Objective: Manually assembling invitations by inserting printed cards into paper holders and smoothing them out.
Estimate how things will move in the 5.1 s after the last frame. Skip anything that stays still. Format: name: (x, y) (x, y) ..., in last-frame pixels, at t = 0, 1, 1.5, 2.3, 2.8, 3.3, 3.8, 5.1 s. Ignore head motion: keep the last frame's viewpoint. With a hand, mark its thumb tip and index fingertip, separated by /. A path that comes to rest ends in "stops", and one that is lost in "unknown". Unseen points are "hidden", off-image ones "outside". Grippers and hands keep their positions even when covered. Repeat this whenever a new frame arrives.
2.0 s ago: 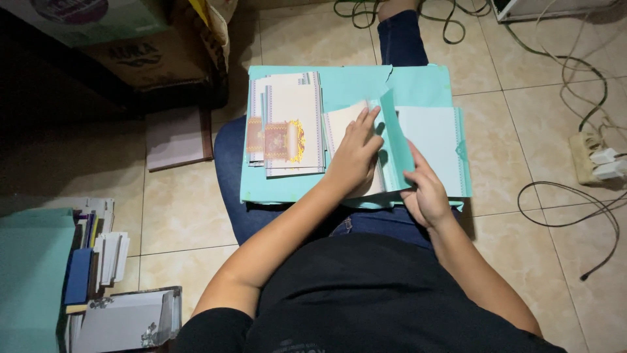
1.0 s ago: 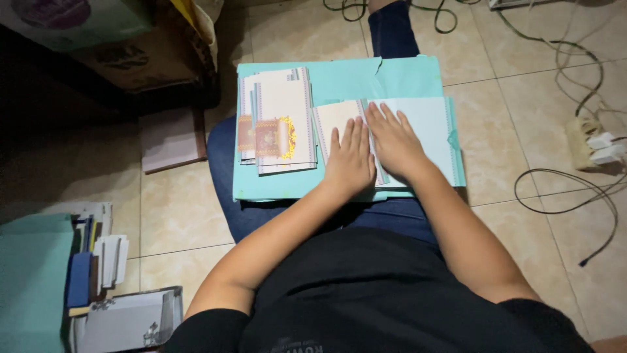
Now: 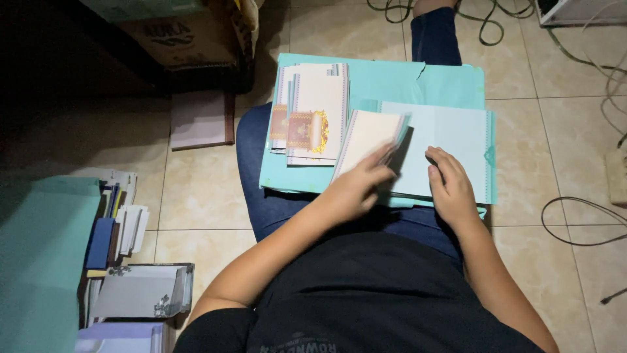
cream and teal invitation card: (370, 147) (306, 117) hidden hidden hidden hidden hidden hidden
stack of folded gold-crested invitations: (311, 113) (306, 117) (294, 114) (307, 113) (300, 107) (308, 113) (304, 110) (302, 99)
left hand: (376, 194)/(398, 173) (293, 113)/(270, 104) (278, 113)/(266, 99) (287, 135)/(273, 85) (288, 124)/(277, 84) (296, 124)/(284, 101) (298, 123)/(288, 110) (289, 94)/(270, 68)
right hand: (431, 166)/(426, 152) (312, 105)/(331, 80) (312, 104)/(332, 68) (338, 124)/(328, 73) (329, 114)/(322, 69) (339, 121)/(327, 99) (327, 124)/(320, 104) (494, 162)/(504, 151)

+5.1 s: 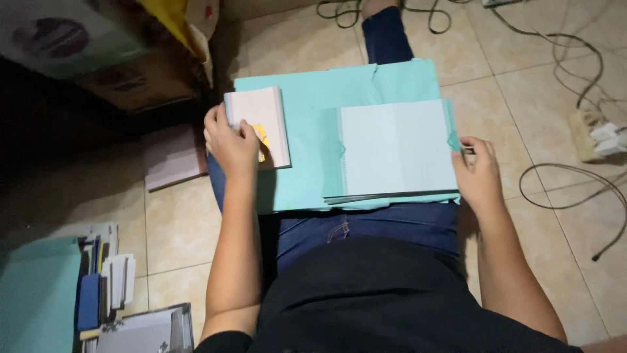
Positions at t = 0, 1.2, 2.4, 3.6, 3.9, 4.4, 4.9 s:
cream and teal invitation card: (395, 148) (400, 145) (407, 139) (380, 153) stops
left hand: (246, 126)/(223, 105) (397, 162)/(407, 139) (386, 150)/(385, 132) (386, 129)/(383, 106) (382, 127)/(375, 105) stops
right hand: (455, 154)/(462, 142) (441, 151)/(455, 138) (372, 191)/(375, 156) (396, 146)/(394, 120) (401, 157)/(394, 133) (392, 153)/(394, 128) (388, 134)/(389, 109)

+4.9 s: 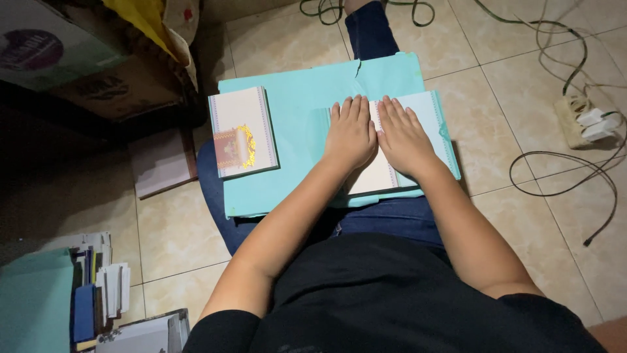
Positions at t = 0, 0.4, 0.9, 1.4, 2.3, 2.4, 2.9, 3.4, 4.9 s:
left hand: (372, 122)/(364, 100) (370, 121)/(361, 98) (371, 120)/(361, 99) (373, 122)/(363, 98) (373, 124)/(377, 100) (372, 124)/(377, 100) (371, 122)/(372, 100) (370, 122)/(366, 99) (385, 136)/(389, 112)
right hand: (379, 130)/(380, 104) (389, 159)/(384, 133) (391, 146)/(389, 121) (386, 123)/(385, 99) (387, 142)/(384, 118) (390, 160)/(382, 134) (389, 135)/(378, 111) (392, 156)/(385, 131) (395, 148)/(393, 124)

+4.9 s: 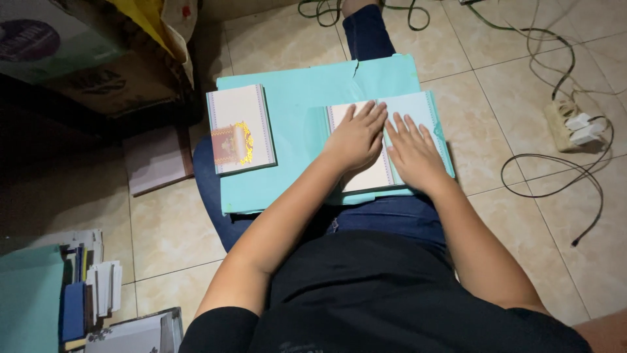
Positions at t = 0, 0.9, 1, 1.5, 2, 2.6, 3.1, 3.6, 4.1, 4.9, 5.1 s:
cream and teal invitation card: (361, 146) (362, 146) (362, 147) (360, 147) (362, 146) (362, 144) (393, 156) (391, 145) (436, 151) (394, 147) (387, 151)
left hand: (382, 134)/(385, 111) (380, 133)/(377, 128) (377, 128)/(377, 120) (378, 128)/(380, 119) (383, 136)/(393, 116) (382, 129)/(382, 131) (401, 141)/(409, 146) (360, 121)/(364, 111) (387, 154)/(411, 143) (379, 139)/(367, 108) (364, 125)/(352, 110)
right hand: (391, 146)/(388, 123) (388, 175)/(395, 161) (389, 172)/(395, 155) (401, 158)/(394, 147) (412, 155)/(398, 143) (407, 156)/(392, 150) (402, 171)/(386, 153) (412, 155)/(412, 135) (443, 135)/(430, 131) (435, 158)/(426, 120) (423, 157)/(422, 119)

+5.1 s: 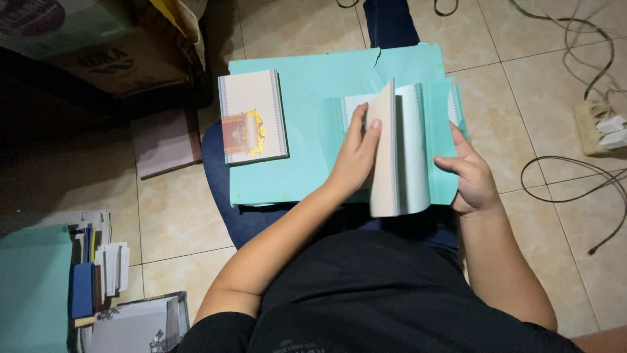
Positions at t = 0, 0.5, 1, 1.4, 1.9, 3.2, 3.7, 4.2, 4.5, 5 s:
cream and teal invitation card: (402, 149) (389, 158) (371, 155) (367, 153) (366, 147) (363, 150) (366, 146) stops
left hand: (380, 121)/(368, 103) (372, 130)/(350, 91) (377, 142)/(384, 120) (376, 138)/(376, 113) (383, 146)/(383, 117) (375, 128)/(372, 101) (369, 122)/(364, 95) stops
right hand: (438, 157)/(441, 117) (404, 140)/(410, 122) (391, 159)/(388, 133) (384, 209)/(386, 161) (387, 191)/(383, 153) (396, 162)/(386, 138) (390, 142)/(380, 121) (382, 124)/(372, 102) (393, 150)/(384, 126) (386, 126)/(377, 105)

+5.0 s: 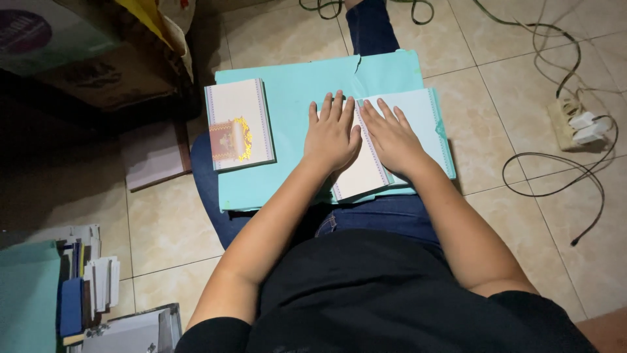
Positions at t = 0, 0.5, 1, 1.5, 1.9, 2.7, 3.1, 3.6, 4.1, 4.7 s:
left hand: (357, 127)/(349, 99) (358, 128)/(350, 100) (359, 127)/(349, 99) (359, 126)/(348, 99) (358, 122)/(352, 97) (361, 128)/(354, 100) (356, 124)/(349, 98) (360, 126)/(355, 99) (362, 132)/(366, 110) (359, 128)/(354, 102)
right hand: (370, 130)/(360, 109) (377, 147)/(365, 125) (382, 160)/(372, 137) (366, 128)/(361, 105) (381, 156)/(370, 133) (381, 153)/(364, 130) (375, 144)/(363, 122) (372, 128)/(361, 107) (381, 150)/(372, 129) (383, 160)/(371, 137)

